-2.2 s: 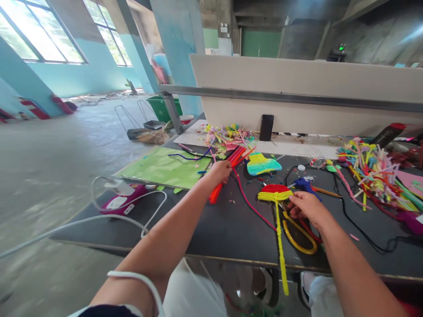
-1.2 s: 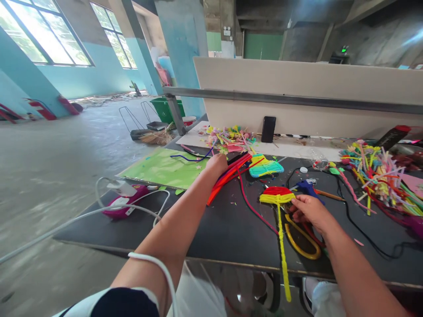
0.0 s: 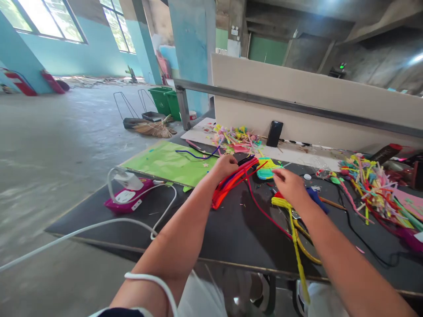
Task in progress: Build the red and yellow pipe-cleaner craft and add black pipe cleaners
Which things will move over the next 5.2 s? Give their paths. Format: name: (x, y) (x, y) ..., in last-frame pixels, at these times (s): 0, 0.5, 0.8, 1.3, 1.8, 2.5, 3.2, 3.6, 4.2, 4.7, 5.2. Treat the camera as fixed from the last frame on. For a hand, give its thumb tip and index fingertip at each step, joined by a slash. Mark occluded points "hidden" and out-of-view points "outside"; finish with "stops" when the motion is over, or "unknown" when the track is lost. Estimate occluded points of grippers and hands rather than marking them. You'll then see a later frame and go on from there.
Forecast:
red and yellow pipe-cleaner craft: (286, 204) (286, 204) (286, 204) (286, 204) (287, 205) (291, 202) (292, 203) (292, 202) (298, 199) (317, 194) (327, 192)
black pipe cleaner: hidden (238, 164) (288, 114) (355, 174) (283, 175) (308, 177) (313, 178) (306, 176) (307, 171) (323, 200) (296, 183)
left hand: (237, 168)/(238, 167) (234, 171)/(236, 171) (236, 171)/(235, 170) (297, 192)/(295, 197) (277, 192)/(273, 197) (284, 192)/(276, 194) (286, 194)/(278, 194) (284, 191)/(277, 193) (284, 187)/(282, 186) (287, 195)/(282, 203) (265, 184)/(264, 182)
right hand: (275, 176)/(272, 172) (244, 162)/(239, 164) (279, 124)/(275, 128) (315, 177)/(308, 177) (305, 201)/(303, 203) (318, 197)/(309, 194) (317, 203)/(310, 196) (319, 198)/(310, 195) (308, 210)/(300, 206) (325, 211)/(318, 199) (331, 204)/(329, 197)

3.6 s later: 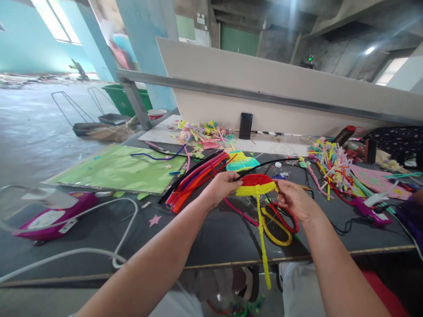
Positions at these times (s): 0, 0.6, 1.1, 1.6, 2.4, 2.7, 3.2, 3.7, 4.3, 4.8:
red and yellow pipe-cleaner craft: (257, 191) (262, 188) (279, 179) (287, 176) (280, 178) (280, 177) (266, 176) (255, 170) (257, 173) (252, 169)
black pipe cleaner: (266, 163) (265, 158) (280, 184) (261, 172) (263, 178) (266, 184) (249, 174) (236, 180) (234, 177) (250, 186)
left hand: (245, 182)/(240, 185) (243, 178)/(244, 177) (247, 186)/(245, 194) (229, 177)/(230, 176) (233, 178)/(232, 170) (250, 183)/(250, 192) (254, 185)/(255, 189) (250, 182)/(251, 183) (252, 187)/(251, 184) (248, 183)/(247, 183)
right hand: (278, 183)/(272, 182) (267, 197)/(261, 194) (283, 195)/(278, 184) (290, 187)/(288, 181) (282, 186)/(280, 183) (282, 182)/(281, 181) (268, 184)/(263, 183) (275, 189)/(270, 190) (255, 190)/(253, 194) (278, 186)/(270, 181)

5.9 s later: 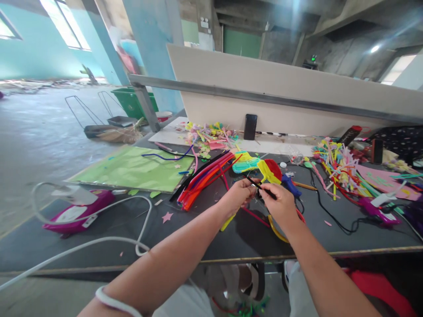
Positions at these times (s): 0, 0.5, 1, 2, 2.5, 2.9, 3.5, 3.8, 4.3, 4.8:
red and yellow pipe-cleaner craft: (268, 173) (269, 176) (266, 176) (267, 178) (260, 183) (267, 182) (256, 189) (257, 216) (259, 191) (250, 192)
black pipe cleaner: (260, 186) (276, 183) (276, 179) (273, 178) (268, 178) (273, 180) (262, 193) (273, 184) (263, 182) (247, 182)
left hand: (258, 190)/(261, 182) (264, 193)/(264, 193) (260, 192)/(261, 186) (255, 188)/(252, 181) (252, 189)/(254, 188) (253, 183)/(253, 181) (249, 176)/(250, 159) (265, 194)/(275, 173) (264, 178)/(261, 183) (246, 167)/(247, 166)
right hand: (262, 190)/(260, 189) (284, 178)/(279, 176) (290, 177)/(291, 165) (268, 187)/(267, 187) (263, 190)/(262, 188) (263, 192)/(267, 190) (254, 205)/(253, 202) stops

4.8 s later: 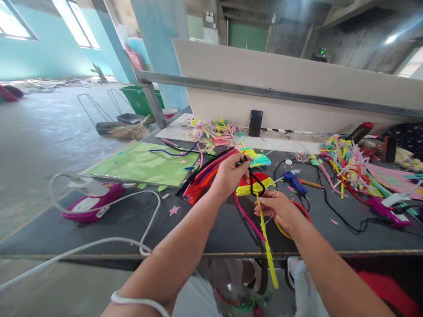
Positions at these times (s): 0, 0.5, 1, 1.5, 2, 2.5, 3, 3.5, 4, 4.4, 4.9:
red and yellow pipe-cleaner craft: (256, 188) (259, 188) (262, 186) (265, 187) (266, 186) (264, 186) (261, 188) (280, 176) (271, 178) stops
black pipe cleaner: (253, 178) (255, 181) (255, 181) (256, 182) (256, 183) (258, 179) (254, 178) (279, 175) (266, 174) (266, 172) (270, 174)
left hand: (252, 162)/(253, 162) (250, 167)/(250, 168) (246, 170)/(248, 169) (245, 172)/(249, 173) (249, 172)/(251, 176) (250, 165)/(251, 165) (247, 159)/(244, 160) (272, 188)/(274, 183) (273, 187)/(270, 189) (272, 186)/(269, 187) (275, 187)/(273, 188)
right hand: (258, 200)/(258, 199) (261, 199)/(262, 196) (265, 198)/(266, 194) (274, 182)/(269, 192) (272, 184)/(270, 192) (268, 187)/(267, 192) (265, 191)/(267, 196) (282, 180)/(282, 186) (271, 182)/(270, 188) (284, 181)/(288, 178) (277, 183)/(277, 184)

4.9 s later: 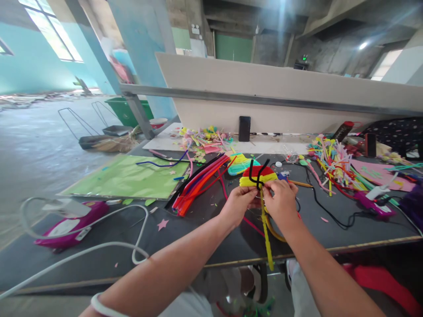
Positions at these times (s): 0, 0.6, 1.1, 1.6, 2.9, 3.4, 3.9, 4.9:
black pipe cleaner: (258, 178) (258, 180) (254, 182) (254, 178) (250, 182) (243, 184) (243, 185) (255, 178)
left hand: (262, 191)/(262, 192) (261, 191)/(261, 192) (259, 198)/(262, 191) (247, 186)/(241, 176) (245, 176)/(241, 180) unknown
right hand: (266, 187)/(265, 187) (263, 189)/(261, 190) (260, 189)/(260, 193) (258, 189)/(258, 192) (258, 190)/(257, 189) (258, 193)/(255, 191) (259, 189)/(258, 189) (262, 187)/(259, 188)

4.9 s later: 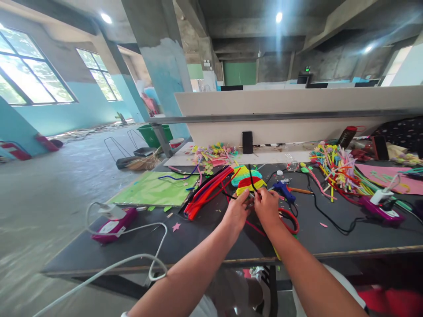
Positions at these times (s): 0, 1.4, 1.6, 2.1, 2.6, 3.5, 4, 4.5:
black pipe cleaner: (251, 185) (235, 182) (235, 182) (233, 181) (232, 180) (259, 188) (265, 187) (264, 185)
left hand: (248, 191)/(247, 190) (245, 183)/(246, 181) (245, 182)/(246, 181) (243, 180)/(244, 180) (242, 180)/(243, 179) (253, 192)/(253, 183) (254, 195)/(254, 185) (255, 196)/(255, 184)
right hand: (258, 193)/(256, 194) (265, 189)/(263, 197) (265, 190)/(265, 199) (262, 192)/(260, 197) (263, 192)/(253, 199) (259, 193)/(260, 193) (260, 190)/(263, 190) (262, 190)/(264, 190)

